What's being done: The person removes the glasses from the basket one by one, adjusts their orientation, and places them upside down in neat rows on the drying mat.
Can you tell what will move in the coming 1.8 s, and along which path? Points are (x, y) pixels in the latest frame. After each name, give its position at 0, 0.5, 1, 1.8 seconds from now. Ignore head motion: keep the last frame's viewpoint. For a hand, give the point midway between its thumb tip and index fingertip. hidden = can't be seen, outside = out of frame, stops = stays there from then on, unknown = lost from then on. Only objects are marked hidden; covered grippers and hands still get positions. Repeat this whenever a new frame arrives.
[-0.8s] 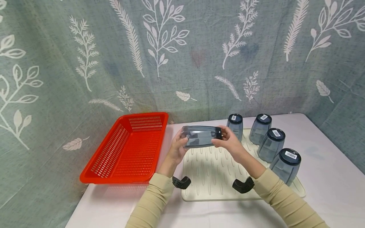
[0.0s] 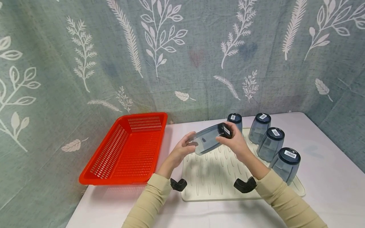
translucent blue-gray drinking glass: (210, 139) (223, 141) (234, 143) (241, 148)
left hand: (189, 139) (179, 131) (166, 129) (161, 134)
right hand: (214, 130) (221, 131) (229, 133) (234, 137)

